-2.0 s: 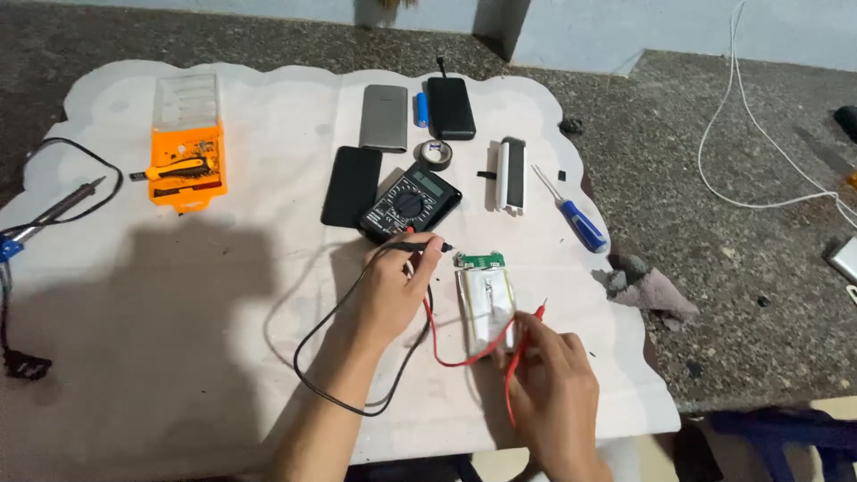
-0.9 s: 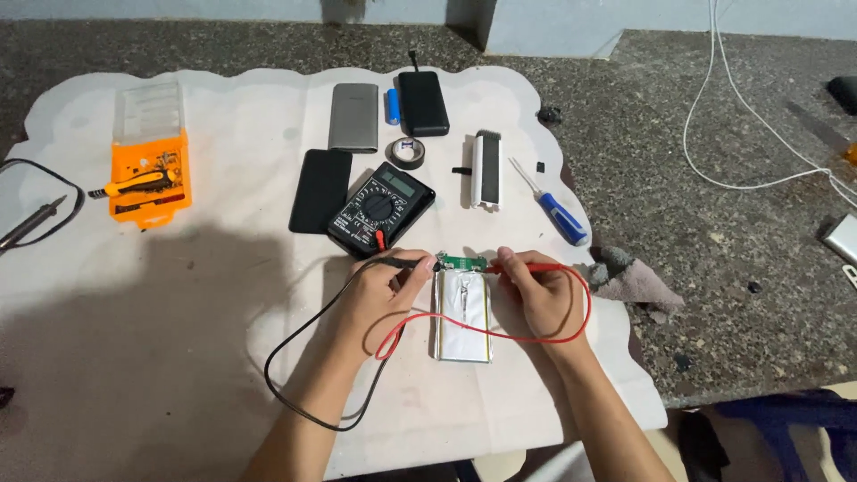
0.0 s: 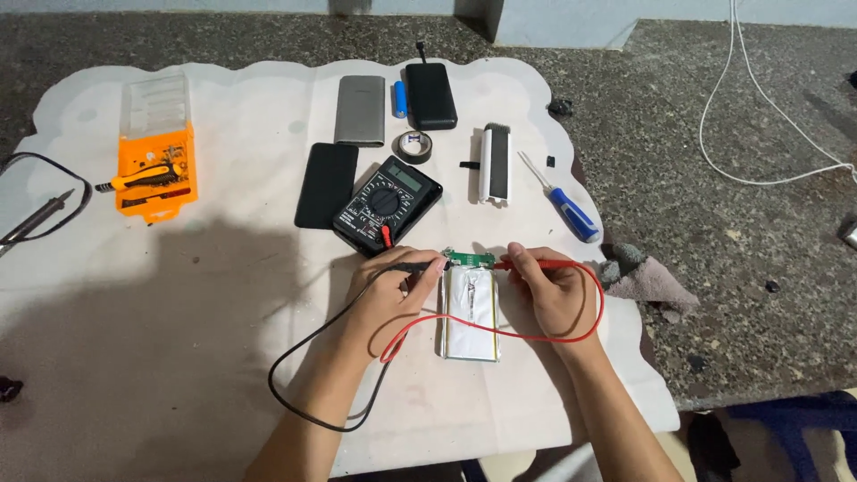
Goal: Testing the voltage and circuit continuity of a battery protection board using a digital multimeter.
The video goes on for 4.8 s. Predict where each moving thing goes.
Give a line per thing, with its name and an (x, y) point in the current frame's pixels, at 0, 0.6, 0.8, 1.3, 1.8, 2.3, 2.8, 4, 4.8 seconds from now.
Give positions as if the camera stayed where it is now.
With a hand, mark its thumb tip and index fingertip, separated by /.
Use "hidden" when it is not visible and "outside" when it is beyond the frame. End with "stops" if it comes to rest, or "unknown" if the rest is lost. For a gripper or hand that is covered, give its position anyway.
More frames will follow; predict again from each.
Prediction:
red test probe: (528, 265) (526, 267) (528, 266) (526, 267) (525, 266) (526, 266) (526, 264) (496, 256) (494, 257)
right hand: (513, 248)/(509, 265) (511, 251)/(505, 265) (513, 247)/(506, 262) (507, 250)/(501, 264) (508, 249)/(503, 261) (508, 249)/(503, 262) (510, 249)/(504, 260) (469, 246)/(461, 257) (475, 243)/(470, 245)

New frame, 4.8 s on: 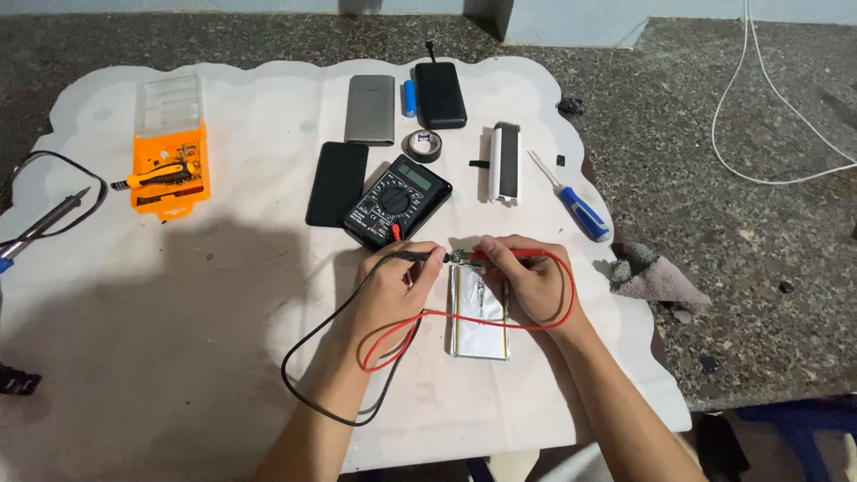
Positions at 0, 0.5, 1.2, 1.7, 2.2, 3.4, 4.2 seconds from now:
black digital multimeter: (395, 202) (395, 202) (397, 200) (367, 196) (375, 196) (368, 188) (378, 198)
red test probe: (503, 254) (516, 243) (459, 157) (418, 189) (419, 186) (406, 180) (437, 181)
black test probe: (422, 257) (311, 196) (358, 187) (332, 184) (334, 191) (325, 181) (339, 188)
left hand: (446, 249)/(446, 252) (316, 183)/(340, 199) (368, 179)/(383, 211) (351, 175)/(355, 222) (349, 186)/(367, 211) (341, 171)/(353, 214) (353, 172)/(356, 220)
right hand: (484, 241)/(480, 243) (489, 226)/(477, 231) (413, 175)/(436, 153) (378, 191)/(378, 190) (371, 193)/(386, 190) (363, 190)/(376, 190) (395, 188)/(406, 181)

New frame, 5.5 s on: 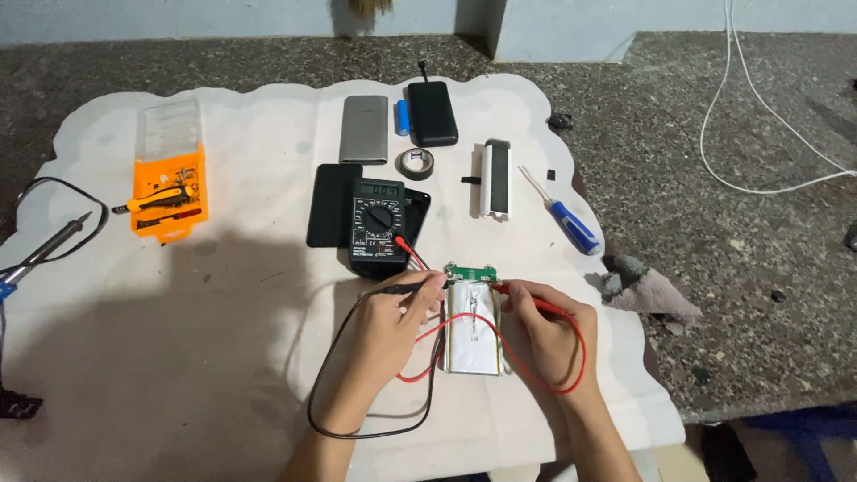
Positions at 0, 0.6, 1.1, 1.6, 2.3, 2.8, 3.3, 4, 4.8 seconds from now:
red test probe: (529, 299) (528, 299) (528, 299) (529, 300) (531, 297) (530, 300) (531, 299) (532, 300) (524, 277)
black test probe: (408, 288) (411, 289) (419, 294) (421, 297) (422, 298) (423, 300) (421, 294) (450, 287) (428, 283)
left hand: (440, 281)/(444, 283) (442, 279)/(447, 279) (451, 284)/(455, 280) (450, 287)/(453, 281) (449, 288)/(454, 282) (452, 290)/(455, 284) (450, 283)/(455, 277) (480, 279)/(483, 278) (461, 276)/(463, 272)
right hand: (514, 286)/(507, 284) (518, 290)/(507, 286) (517, 289)/(509, 285) (517, 291)/(506, 291) (523, 290)/(510, 289) (518, 293)/(505, 289) (520, 291)/(505, 291) (522, 292)/(508, 291) (505, 269)/(494, 271)

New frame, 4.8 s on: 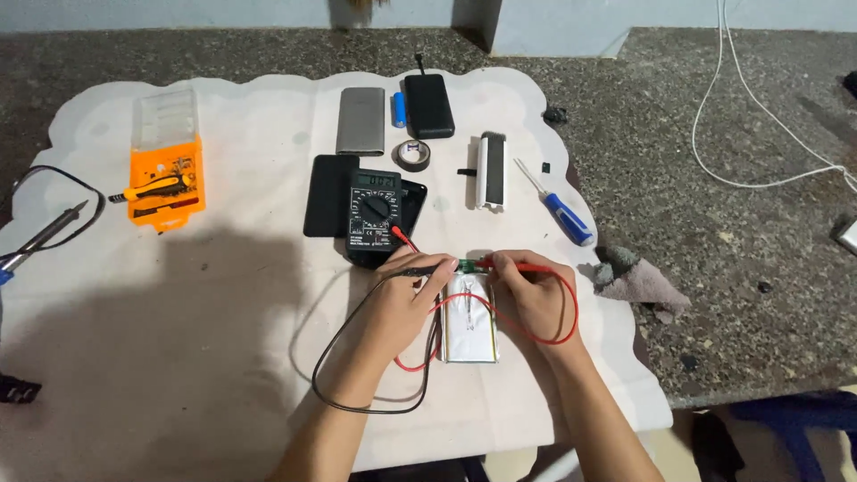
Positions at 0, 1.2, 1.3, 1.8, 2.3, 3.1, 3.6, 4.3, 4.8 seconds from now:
red test probe: (517, 266) (510, 268) (510, 268) (511, 269) (512, 269) (509, 267) (509, 252) (511, 247) (530, 256)
black test probe: (423, 270) (421, 270) (421, 270) (421, 270) (422, 271) (397, 264) (404, 270) (436, 307) (436, 342)
left hand: (455, 264)/(457, 261) (450, 262)/(454, 260) (451, 262)/(453, 262) (452, 261)/(454, 261) (451, 260)/(453, 261) (420, 249)/(424, 275) (427, 259)/(437, 256) (481, 309)/(458, 287) (499, 313)/(483, 285)
right hand: (498, 258)/(488, 261) (500, 261)/(488, 265) (494, 261)/(484, 264) (496, 260)/(486, 263) (495, 260)/(484, 263) (490, 257)/(480, 255) (464, 266)/(469, 247) (491, 259)/(493, 247) (502, 269)/(512, 262)

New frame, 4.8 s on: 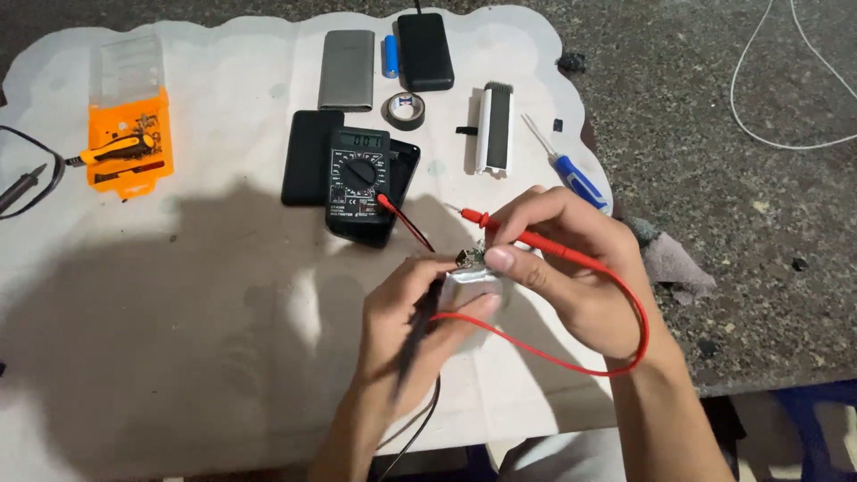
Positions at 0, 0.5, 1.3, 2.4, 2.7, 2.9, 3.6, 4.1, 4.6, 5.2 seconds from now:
red test probe: (528, 238) (543, 280) (551, 311) (539, 308) (531, 321) (542, 333) (556, 357) (560, 360) (553, 364) (549, 375)
black test probe: (416, 335) (379, 383) (367, 431) (376, 443) (399, 456) (397, 469) (399, 474) (406, 465) (407, 466) (410, 478)
silver pouch battery with green protection board: (469, 295) (472, 372) (461, 420) (460, 424) (463, 427) (469, 435) (472, 442) (472, 440) (469, 439) (470, 448)
left hand: (491, 302)/(472, 269) (486, 341)/(438, 365) (487, 379)/(442, 411) (483, 388)/(447, 319) (485, 398)/(449, 333) (492, 416)/(455, 346) (495, 419)/(462, 341) (497, 408)/(464, 339) (495, 411)/(464, 343) (493, 416)/(469, 368)
right hand: (493, 254)/(505, 245) (501, 307)/(516, 290) (501, 343)/(527, 321) (493, 329)/(511, 315) (489, 340)/(513, 321) (499, 354)/(525, 333) (504, 373)/(534, 359) (506, 370)/(530, 358) (506, 368)/(525, 363) (505, 376)/(523, 375)

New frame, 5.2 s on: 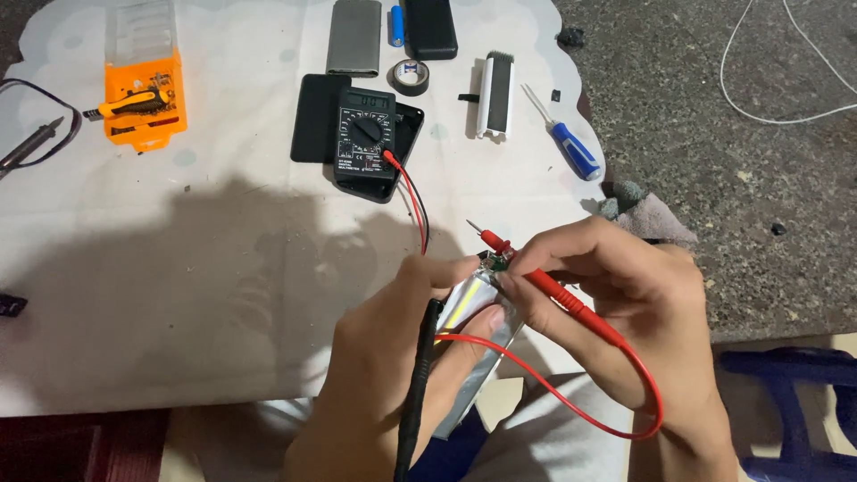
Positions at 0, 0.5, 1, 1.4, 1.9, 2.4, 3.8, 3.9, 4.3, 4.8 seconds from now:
red test probe: (544, 281) (557, 266) (554, 274) (620, 246) (594, 251) (602, 253) (641, 258) stops
black test probe: (419, 372) (416, 368) (415, 372) (389, 372) (363, 378) (366, 383) (389, 387) (388, 387) (388, 390) (382, 392)
silver pouch battery with green protection board: (473, 345) (480, 343) (478, 346) (477, 348) (471, 359) (476, 361) (505, 363) stops
left hand: (493, 323)/(473, 279) (499, 324)/(472, 245) (496, 321)/(485, 251) (487, 321)/(478, 254) (491, 324)/(475, 256) (495, 332)/(485, 259) (516, 341)/(499, 250) (518, 344)/(499, 256) (520, 343)/(499, 255) (513, 341)/(490, 255)
right hand: (505, 285)/(521, 281) (522, 272)/(536, 265) (519, 280)/(527, 269) (592, 253)/(560, 239) (576, 305)/(576, 275) (578, 299)/(583, 282) (615, 305)/(621, 288) (613, 308)/(622, 288) (619, 307)/(627, 289) (616, 308)/(620, 286)

